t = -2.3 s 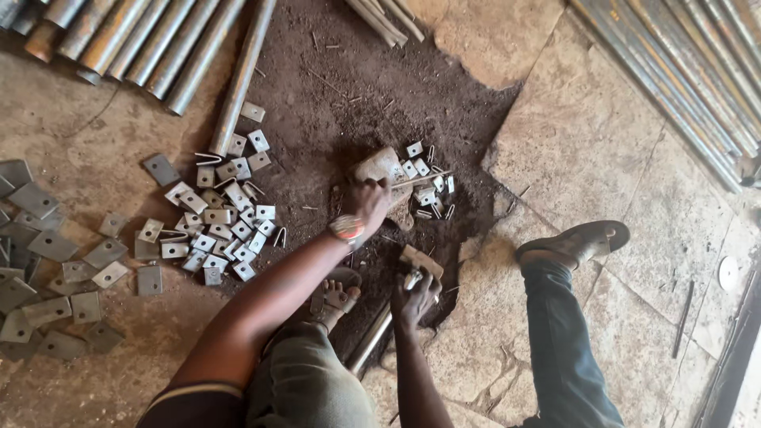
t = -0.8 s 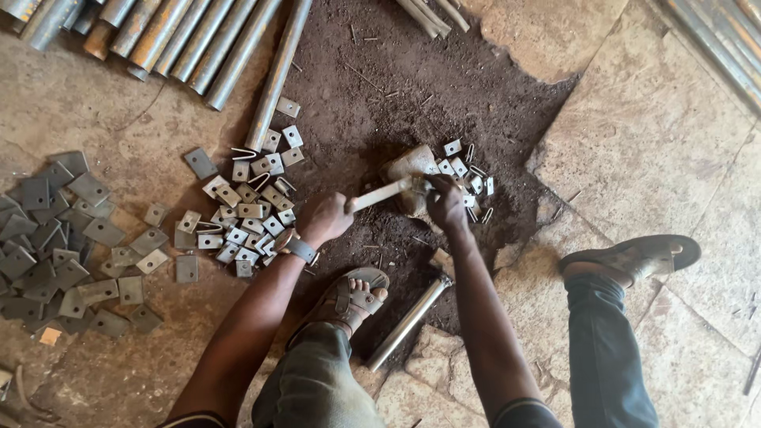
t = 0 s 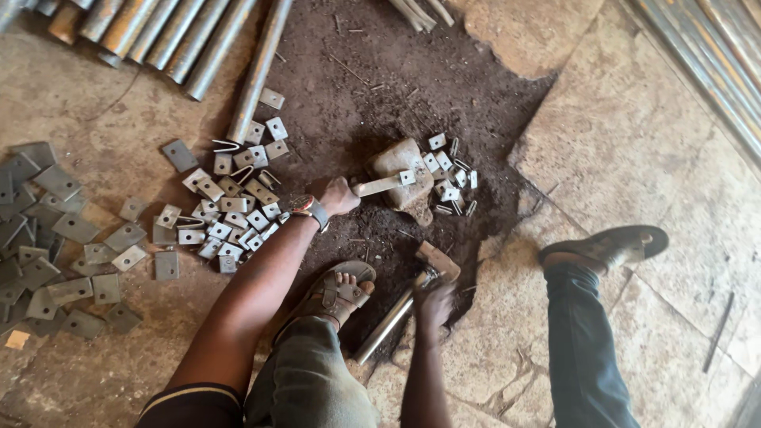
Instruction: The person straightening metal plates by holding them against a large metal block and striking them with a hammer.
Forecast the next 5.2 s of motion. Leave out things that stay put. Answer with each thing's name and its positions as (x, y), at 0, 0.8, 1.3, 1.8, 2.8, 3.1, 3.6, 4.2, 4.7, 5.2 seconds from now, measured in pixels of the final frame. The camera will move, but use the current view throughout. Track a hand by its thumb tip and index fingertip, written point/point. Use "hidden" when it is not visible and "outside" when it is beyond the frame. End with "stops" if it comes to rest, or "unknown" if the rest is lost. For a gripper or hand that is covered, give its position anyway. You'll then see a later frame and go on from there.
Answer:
metal-handled sledgehammer: (416, 289) (678, 227) (554, 190) (508, 190) (420, 295) (422, 291) stops
flat metal bar: (382, 184) (381, 187) (385, 186) (383, 186) (413, 177) (395, 117) (308, 99) (374, 191) (383, 183) (384, 185)
folded metal plate with hole: hidden hidden hidden hidden hidden hidden (331, 211) (413, 183) stops
left hand: (358, 189)/(348, 197) (357, 196)/(350, 203) (359, 196)/(352, 203) (356, 205)/(352, 203) (407, 197)/(404, 172) (359, 150)/(353, 155) (282, 140)/(276, 151) (346, 195)/(331, 211) (365, 181)/(347, 197) (359, 196)/(354, 201)
right hand: (421, 260)/(458, 266) (675, 214)/(702, 203) (509, 193)/(527, 186) (471, 195)/(491, 183) (394, 257)/(416, 246) (348, 246)/(355, 233) (320, 214)/(329, 206) (407, 179)/(405, 167) (414, 176)/(413, 166) (416, 281)/(412, 291)

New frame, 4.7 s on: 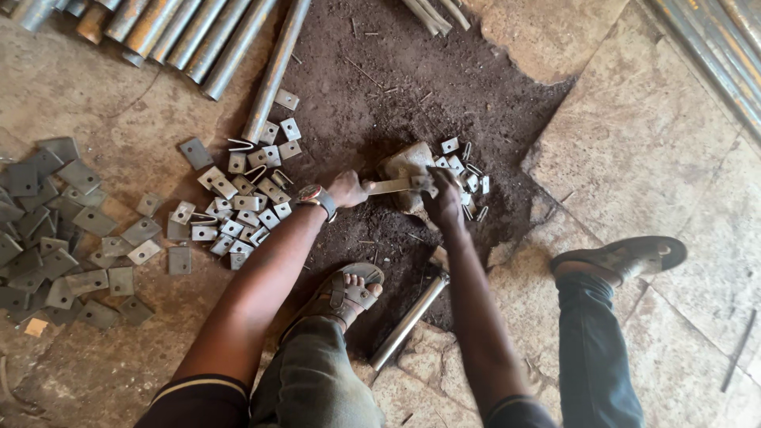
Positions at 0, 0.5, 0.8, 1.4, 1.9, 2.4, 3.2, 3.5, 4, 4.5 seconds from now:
metal-handled sledgehammer: (428, 297) (435, 293) (581, 265) (511, 206) (467, 211) (433, 238) (418, 297) stops
flat metal bar: (394, 185) (394, 188) (395, 189) (395, 190) (395, 190) (395, 190) (351, 102) (322, 103) (367, 181) (389, 194)
folded metal plate with hole: (308, 236) (308, 236) (308, 236) (308, 236) (308, 236) (308, 236) (308, 236) (325, 233) (421, 188) (424, 186)
left hand: (376, 183)/(357, 199) (369, 198)/(364, 202) (364, 200)/(356, 202) (373, 198)/(363, 194) (372, 201)/(362, 202) (369, 202)/(362, 202) (324, 141)/(321, 149) (292, 142)/(288, 152) (338, 197)/(327, 204) (362, 194)/(349, 205)
right hand: (424, 179)/(424, 170) (424, 284)/(419, 294) (588, 276)/(573, 273) (480, 213)/(501, 202) (445, 219)/(466, 205) (414, 249)/(440, 234) (324, 246)/(334, 234) (333, 234)/(332, 225) (428, 186)/(422, 183) (418, 177)/(415, 170)

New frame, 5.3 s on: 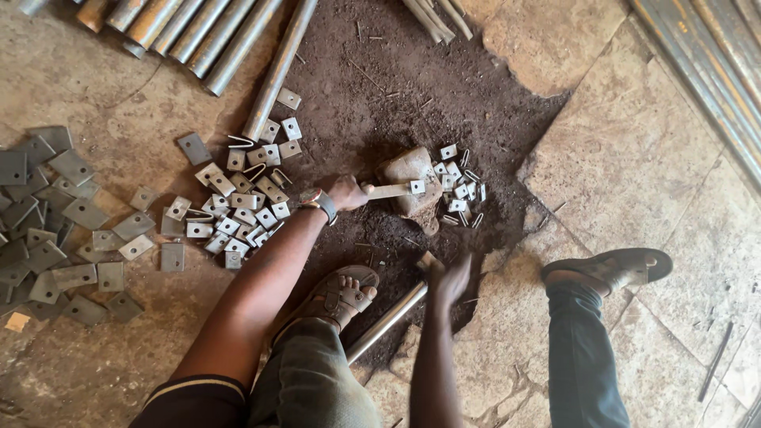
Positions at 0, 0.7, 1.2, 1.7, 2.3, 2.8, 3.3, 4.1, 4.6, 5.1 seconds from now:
metal-handled sledgehammer: (410, 298) (608, 275) (469, 213) (443, 222) (436, 250) (408, 303) (411, 301) stops
flat metal bar: (392, 190) (392, 192) (389, 192) (392, 194) (393, 194) (426, 185) (305, 87) (371, 197) (390, 190) (393, 190)
left hand: (372, 188)/(357, 199) (366, 195)/(362, 199) (373, 199)/(369, 196) (371, 200)/(361, 204) (367, 201)/(357, 208) (405, 199)/(399, 194) (281, 132)/(274, 149) (345, 204)/(335, 215) (372, 190)/(354, 201) (368, 195)/(358, 198)
right hand: (433, 243)/(462, 245) (601, 283)/(590, 294) (451, 221)/(466, 215) (441, 220)/(463, 203) (412, 259)/(434, 248) (397, 276)/(418, 266) (272, 217)/(285, 204) (422, 185)/(421, 171) (423, 181)/(420, 171) (404, 293)/(404, 300)

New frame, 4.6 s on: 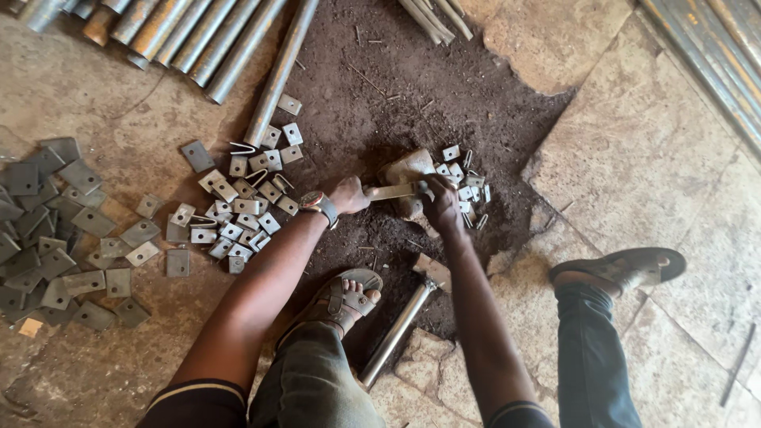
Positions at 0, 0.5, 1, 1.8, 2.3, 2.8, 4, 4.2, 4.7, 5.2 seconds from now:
metal-handled sledgehammer: (415, 303) (420, 302) (702, 303) (485, 229) (488, 225) (417, 308) stops
flat metal bar: (394, 191) (397, 191) (399, 193) (398, 193) (397, 193) (432, 191) (365, 145) (374, 174) (391, 191) (396, 187)
folded metal plate with hole: (422, 188) (422, 186) (424, 187) (423, 186) (422, 186) (467, 191) hidden hidden hidden hidden
folded metal plate with hole: (287, 206) (287, 206) (287, 206) (287, 206) (287, 206) (287, 206) (428, 195) (435, 189) (422, 187) (422, 184)
left hand: (376, 192)/(358, 203) (373, 197)/(362, 200) (375, 197)/(365, 205) (371, 207)/(360, 211) (368, 206)/(358, 211) (403, 200)/(395, 195) (327, 173)/(317, 190) (341, 192)/(330, 205) (370, 194)/(360, 201) (374, 190)/(360, 199)
right hand: (426, 182)/(423, 172) (409, 294)/(410, 301) (614, 252)/(648, 248) (463, 210)/(470, 213) (461, 213)/(462, 217) (409, 287)/(439, 285) (419, 188)/(422, 186) (425, 185)/(431, 181) (416, 187)/(414, 172) (443, 240)/(451, 245)

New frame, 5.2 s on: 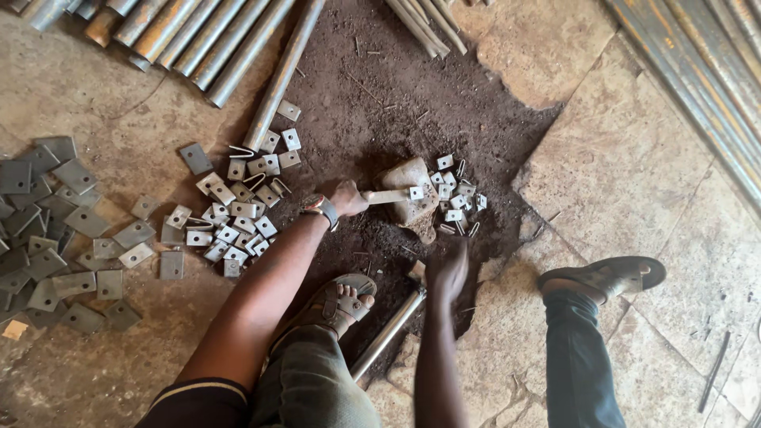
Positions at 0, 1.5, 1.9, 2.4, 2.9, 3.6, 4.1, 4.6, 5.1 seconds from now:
metal-handled sledgehammer: (409, 306) (573, 226) (497, 213) (420, 287) (412, 314) (416, 311) (416, 311) (416, 311) (422, 306)
flat metal bar: (391, 195) (393, 201) (391, 200) (397, 199) (451, 190) (323, 129) (372, 210) (388, 202) (389, 202)
folded metal plate with hole: (281, 243) (281, 243) (281, 243) (281, 243) (281, 243) (363, 221) (418, 206) (417, 199) (415, 196)
left hand: (370, 197)/(355, 205) (367, 217)/(356, 218) (369, 216)/(360, 212) (372, 213)/(364, 215) (402, 205)/(408, 190) (297, 168)/(285, 178) (347, 215)/(335, 219) (369, 202)/(348, 214) (362, 204)/(346, 218)
right hand: (435, 246)/(443, 252) (497, 208)/(529, 199) (462, 225)/(480, 214) (404, 287)/(428, 279) (401, 275)/(418, 267) (334, 245)/(334, 231) (420, 209)/(419, 192) (428, 204)/(431, 193) (404, 307)/(407, 303)

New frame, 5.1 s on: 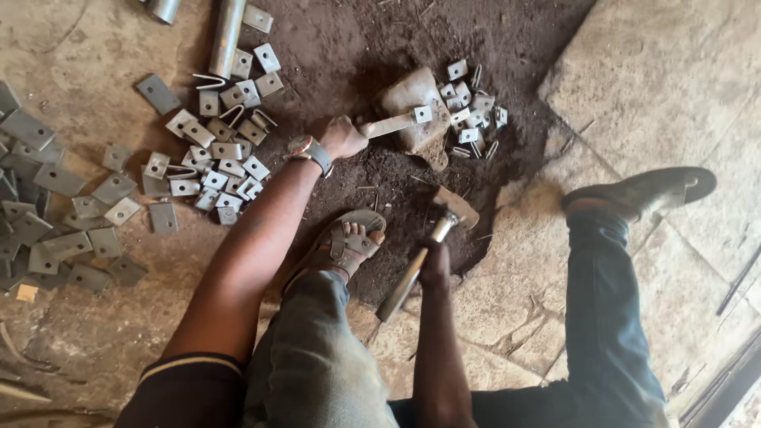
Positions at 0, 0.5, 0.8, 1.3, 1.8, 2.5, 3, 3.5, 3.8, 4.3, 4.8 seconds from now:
metal-handled sledgehammer: (436, 235) (740, 191) (443, 140) (498, 151) (436, 242) (430, 228) (430, 228) (430, 228) (430, 228) (442, 226) (760, 192)
flat metal bar: (394, 124) (394, 120) (389, 121) (393, 119) (430, 113) (308, 3) (333, 72) (381, 118) (388, 114) (394, 112) (394, 111)
folded metal plate with hole: (422, 114) (423, 111) (417, 113) (420, 109) (457, 112) hidden hidden hidden hidden hidden hidden
folded metal plate with hole: hidden hidden hidden hidden hidden (314, 169) (368, 138) (419, 108) stops
left hand: (363, 129)/(347, 147) (362, 133)/(350, 144) (367, 134)/(362, 139) (360, 135)/(348, 138) (389, 126)/(394, 115) (282, 65)/(274, 80) (298, 106)/(284, 117) (353, 126)/(342, 138) (361, 117)/(340, 129) stops
right hand: (417, 237)/(420, 232) outside (446, 159)/(450, 168) (448, 146)/(444, 133) (417, 219)/(447, 212) (280, 178)/(283, 159) (381, 137)/(371, 128) (420, 109)/(414, 94) (431, 109)/(427, 88) (424, 226)/(425, 229) outside

